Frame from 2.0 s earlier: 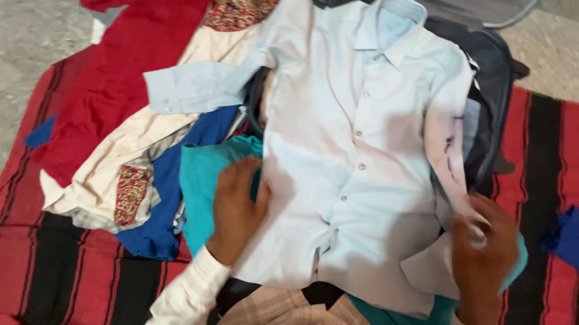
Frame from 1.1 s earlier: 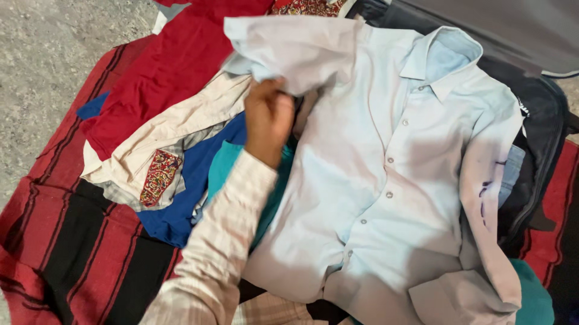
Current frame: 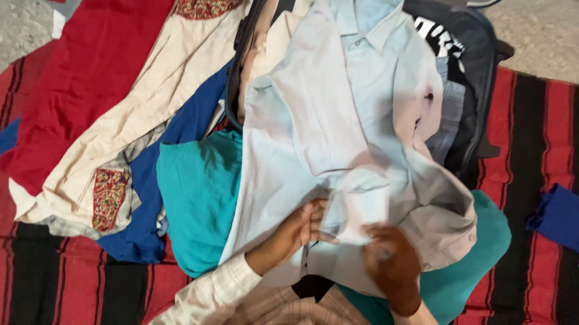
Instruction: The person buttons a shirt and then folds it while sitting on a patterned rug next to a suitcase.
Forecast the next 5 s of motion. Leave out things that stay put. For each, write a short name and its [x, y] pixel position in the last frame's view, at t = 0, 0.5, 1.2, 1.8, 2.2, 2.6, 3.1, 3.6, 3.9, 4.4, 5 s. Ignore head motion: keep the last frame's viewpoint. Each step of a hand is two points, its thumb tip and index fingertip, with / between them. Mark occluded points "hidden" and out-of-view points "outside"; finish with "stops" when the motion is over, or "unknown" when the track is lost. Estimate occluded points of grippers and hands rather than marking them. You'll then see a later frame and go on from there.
light blue button-up shirt: [348, 144] [339, 145] [336, 144] stops
left hand: [314, 210]/[331, 203] [303, 208]/[313, 208] [300, 224]/[294, 209] [322, 227]/[325, 219] [327, 229]/[325, 226] [327, 229]/[322, 228] [320, 225]/[318, 224] stops
right hand: [370, 234]/[374, 234] [339, 225]/[333, 220] [325, 228]/[329, 223] [338, 233]/[339, 232] [338, 234]/[336, 229] [336, 235]/[336, 229] [328, 235]/[327, 225] stops

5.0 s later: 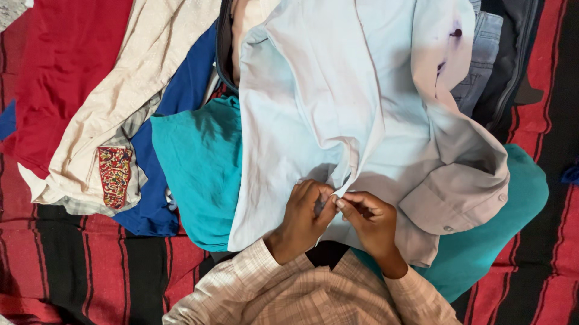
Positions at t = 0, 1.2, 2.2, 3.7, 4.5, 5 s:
light blue button-up shirt: [349, 108] [352, 106] [351, 105] [372, 118] [367, 110] [365, 107]
left hand: [336, 201]/[330, 197] [333, 195]/[332, 200] [346, 200]/[343, 189] [339, 191]/[322, 189] [340, 181]/[339, 184] [350, 184]/[359, 179]
right hand: [341, 203]/[341, 196] [336, 207]/[340, 197] [378, 194]/[385, 182] [359, 202]/[365, 204] [363, 204]/[369, 202] [366, 189]/[370, 181]

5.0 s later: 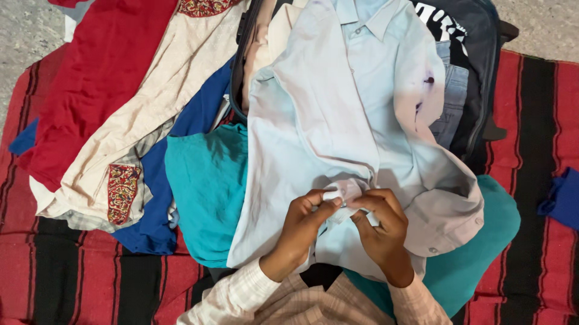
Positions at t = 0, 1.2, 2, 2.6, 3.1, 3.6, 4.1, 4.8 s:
light blue button-up shirt: [346, 139] [346, 137] [347, 135] [348, 142] [353, 175] [341, 171] [345, 151] [357, 170]
left hand: [336, 203]/[344, 201] [350, 215]/[348, 198] [332, 209]/[338, 191] [344, 220]/[344, 205] [354, 228]/[356, 216] [342, 233]/[353, 222] [343, 219]/[349, 204] [352, 235]/[355, 217]
right hand: [350, 208]/[352, 200] [351, 205]/[353, 198] [357, 208]/[358, 199] [352, 213]/[356, 201] [367, 233]/[373, 218] [356, 232]/[365, 227] [355, 215]/[364, 201] [365, 225]/[372, 220]

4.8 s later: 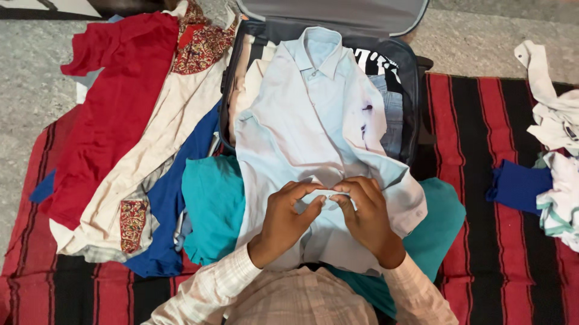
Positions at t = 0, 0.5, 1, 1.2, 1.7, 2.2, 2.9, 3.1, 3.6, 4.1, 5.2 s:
left hand: [322, 200]/[323, 187] [308, 194]/[316, 193] [317, 196]/[316, 187] [315, 196]/[315, 189] [312, 198]/[316, 196] [317, 201]/[319, 192] [318, 204]/[323, 195] [319, 205]/[323, 197] [321, 198]/[322, 191] [317, 198]/[320, 193] [220, 219]/[222, 212]
right hand: [332, 195]/[335, 187] [321, 205]/[322, 192] [326, 199]/[327, 189] [324, 201]/[325, 189] [323, 199]/[327, 183] [325, 198]/[330, 189] [328, 204]/[333, 197] [329, 206]/[332, 202] [331, 200]/[337, 196] [325, 205]/[330, 202] [318, 210]/[319, 197]

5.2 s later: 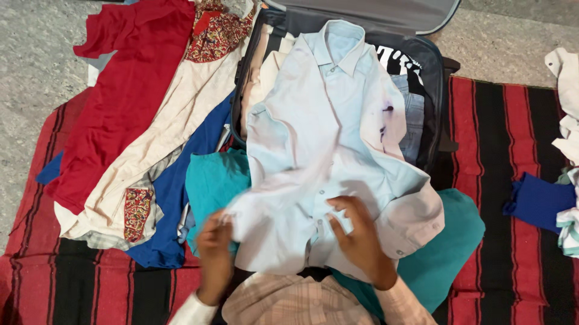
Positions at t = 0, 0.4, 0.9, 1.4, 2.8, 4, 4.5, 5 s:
light blue button-up shirt: [329, 153] [320, 157] [326, 164] [335, 174] [373, 10] [334, 97] [323, 113] [316, 114]
left hand: [228, 220]/[230, 212] [173, 228]/[173, 221] [217, 198]/[205, 181] [367, 105]/[366, 99] outside [222, 81]/[249, 79] [217, 145]/[226, 146] [207, 160]/[196, 151]
right hand: [330, 215]/[332, 202] [401, 176]/[417, 166] [484, 161]/[484, 160] [450, 200]/[474, 200] [568, 105]/[564, 84] [333, 140]/[321, 133] [306, 234]/[293, 234] [348, 222]/[321, 220]

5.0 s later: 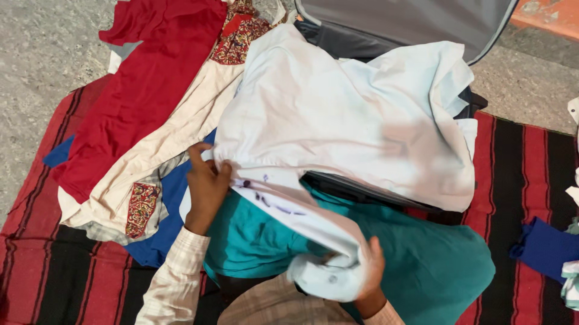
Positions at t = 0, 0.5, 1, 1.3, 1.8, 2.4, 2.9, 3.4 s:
light blue button-up shirt: [344, 131] [344, 129] [349, 125] [347, 120] [357, 122] [356, 128] [359, 128] [365, 128]
left hand: [226, 162]/[216, 151] [230, 171]/[235, 158] [243, 140]/[236, 140] [243, 145]/[240, 132] [229, 157]/[229, 145] [237, 140]/[234, 131] [270, 156]/[265, 143] [259, 159]/[260, 152]
right hand: [360, 246]/[331, 240] [426, 250]/[405, 233] [450, 148]/[409, 141] [432, 134]/[423, 136] [437, 116]/[432, 115] [444, 107]/[446, 96] [440, 126]/[441, 118] [488, 109]/[488, 110]

